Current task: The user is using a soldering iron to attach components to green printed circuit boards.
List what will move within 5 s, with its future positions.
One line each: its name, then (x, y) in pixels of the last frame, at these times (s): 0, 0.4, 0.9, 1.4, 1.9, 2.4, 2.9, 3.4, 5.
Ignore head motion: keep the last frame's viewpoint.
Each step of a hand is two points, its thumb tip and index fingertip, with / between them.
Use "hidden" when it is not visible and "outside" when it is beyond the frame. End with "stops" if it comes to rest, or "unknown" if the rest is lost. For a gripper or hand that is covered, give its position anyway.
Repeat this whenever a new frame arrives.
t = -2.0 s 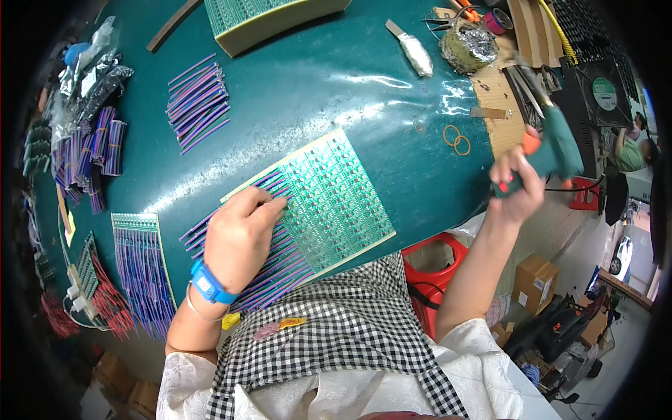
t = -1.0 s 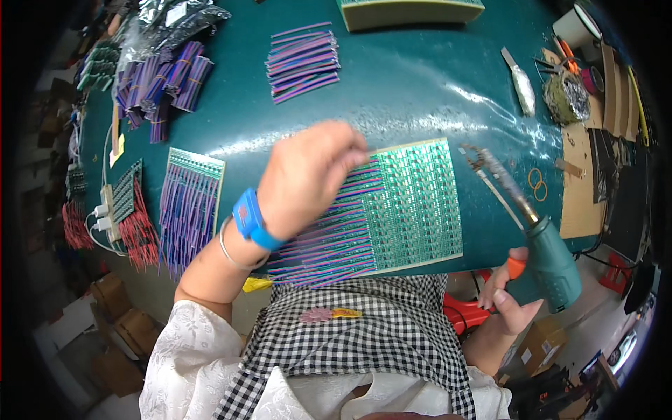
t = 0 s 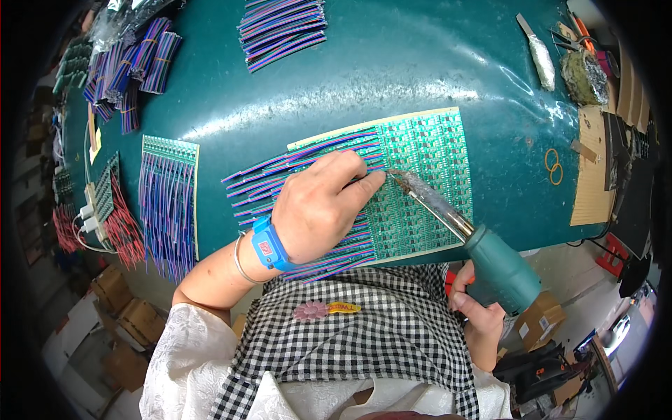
green soldering gun: (485, 248) (496, 252) (502, 250) (501, 250) (494, 248) (493, 251) (498, 254) (514, 255) (550, 223)
purple-blue ribbon wire: (361, 175) (362, 177) (364, 175) (365, 176) (369, 175) (370, 176) (372, 175) (377, 172) (340, 162)
left hand: (362, 197)/(376, 178) (353, 195)/(380, 178) (354, 197)/(380, 178) (356, 201)/(377, 180) (355, 204)/(378, 181) (360, 203)/(378, 181) (363, 201)/(377, 180) (358, 206)/(381, 182) (313, 59)/(304, 53)
right hand: (452, 299)/(464, 268) (460, 302)/(473, 263) (461, 301)/(474, 261) (461, 301)/(474, 260) (459, 303)/(467, 260) (458, 299)/(472, 263) (461, 303)/(474, 267) (471, 305)/(483, 261) (499, 283)/(523, 230)

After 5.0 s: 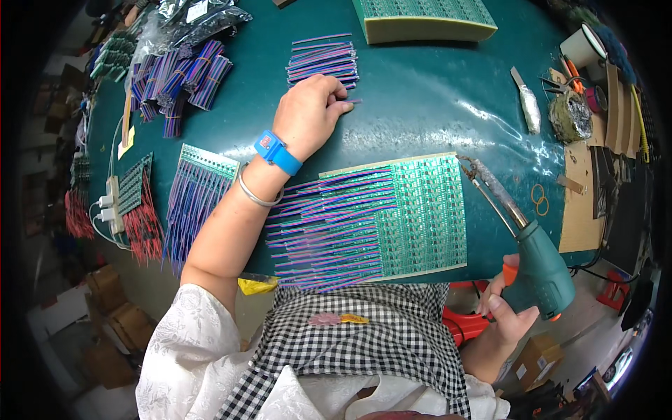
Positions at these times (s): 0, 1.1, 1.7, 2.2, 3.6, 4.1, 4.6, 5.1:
green soldering gun: (533, 245) (481, 284) (488, 282) (495, 281) (497, 283) (513, 277) stops
purple-blue ribbon wire: (344, 102) (375, 215) (378, 215) (381, 213) (389, 212) (383, 214) (360, 216) (360, 216)
purple-blue ribbon wire: hidden hidden hidden hidden hidden hidden (348, 103) (359, 121)
left hand: (345, 104)/(338, 99) (370, 226)/(393, 215) (370, 228)/(392, 214) (369, 230)/(391, 214) (373, 236)/(392, 216) (370, 237)/(384, 221) (348, 106)/(341, 97) (350, 117)/(348, 112)
right hand: (490, 298)/(510, 253) (451, 329)/(456, 301) (453, 328)/(466, 295) (458, 325)/(469, 297) (461, 325)/(470, 295) (475, 321)/(486, 280) stops

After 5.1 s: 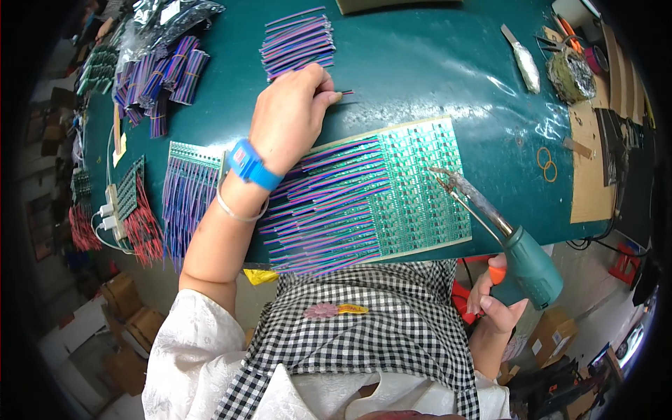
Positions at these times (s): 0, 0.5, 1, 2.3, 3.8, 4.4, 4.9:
green soldering gun: (522, 249) (502, 265) (493, 263) (489, 262) (488, 265) (493, 265) (508, 263)
purple-blue ribbon wire: (338, 93) (366, 194) (370, 199) (372, 199) hidden (375, 199) (380, 196)
left hand: (328, 91)/(325, 86) (364, 206)/(386, 194) (366, 216)/(385, 198) (364, 214)/(388, 199) unknown
right hand: (483, 298)/(495, 253) (467, 314)/(476, 270) (462, 314)/(469, 274) (459, 309)/(471, 278) (458, 312)/(469, 286) (462, 313)/(471, 283) (470, 312)/(479, 267)

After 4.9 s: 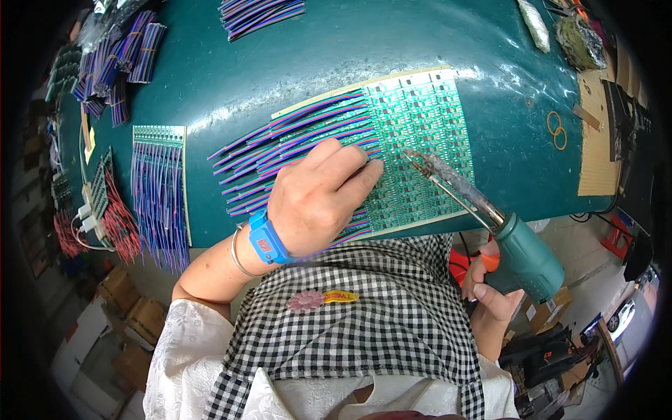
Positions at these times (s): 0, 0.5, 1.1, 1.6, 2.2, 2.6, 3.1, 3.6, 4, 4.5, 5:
green soldering gun: (516, 237) (536, 224) (530, 226) (525, 226) (522, 223) (520, 226) (494, 246) (487, 244) (496, 243) (484, 243) (488, 244)
purple-blue ribbon wire: (368, 161) (339, 172) (339, 172) (339, 172) (339, 172) (339, 172) hidden hidden hidden hidden hidden
purple-blue ribbon wire: hidden hidden (300, 37) (300, 52) (305, 60) (329, 49) (357, 171) (358, 174) stops
purple-blue ribbon wire: hidden hidden (301, 38) (301, 53) (306, 60) (328, 47) (306, 82) stops
left hand: (349, 190)/(376, 166) (287, 94)/(285, 82) (294, 41)/(285, 33) (311, 51)/(305, 43) (317, 61)/(301, 54) (309, 57)/(317, 49) (353, 186)/(380, 170) (352, 188)/(378, 174) stops
right hand: (474, 291)/(483, 241) (495, 278)/(503, 228) (490, 279)/(500, 230) (486, 279)/(495, 229) (482, 280)/(493, 229) (482, 282)/(491, 232) (462, 298)/(471, 254) (457, 291)/(461, 266) (462, 295)/(467, 266) (454, 289)/(459, 274) (458, 292)/(462, 268)

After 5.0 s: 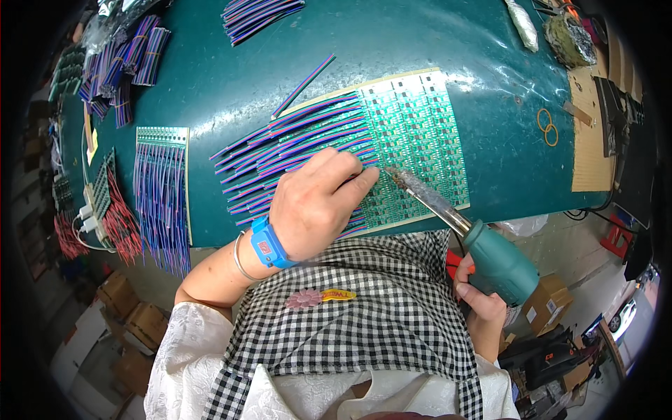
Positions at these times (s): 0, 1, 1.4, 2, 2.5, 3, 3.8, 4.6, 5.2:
green soldering gun: (483, 241) (487, 246) (489, 246) (510, 241) (525, 235) (525, 233) (492, 256) (494, 250) (494, 249)
purple-blue ribbon wire: (303, 85) (303, 85) (303, 85) (303, 85) (303, 85) (320, 72) (356, 186) stops
left hand: (349, 192)/(372, 175) (349, 194)/(371, 175) (349, 194)/(373, 175) (351, 195)/(372, 174) (338, 193)/(347, 182) (323, 65)/(311, 60) (353, 200)/(376, 182) stops
right hand: (455, 290)/(458, 266) (458, 293)/(463, 266) (459, 290)/(467, 273) (471, 292)/(479, 240) (484, 285)/(495, 234) (483, 285)/(493, 234) (459, 300)/(465, 262) (457, 295)/(464, 267) (458, 295)/(463, 267)

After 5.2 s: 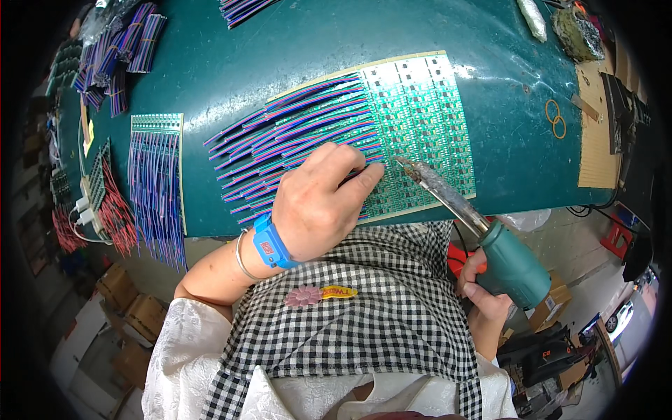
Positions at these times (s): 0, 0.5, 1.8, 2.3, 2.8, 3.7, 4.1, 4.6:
green soldering gun: (499, 243) (487, 246) (503, 243) (490, 246) (496, 247) (551, 239) (646, 225) (649, 179)
purple-blue ribbon wire: (358, 170) (355, 170) hidden (355, 171) (357, 171) (368, 165) (349, 167) (340, 177)
right hand: (461, 290)/(466, 261) (457, 287)/(461, 267) (465, 291)/(476, 255) (459, 289)/(467, 255) (462, 292)/(471, 261) (503, 286)/(517, 241) (613, 231)/(629, 188) (607, 201)/(627, 176)

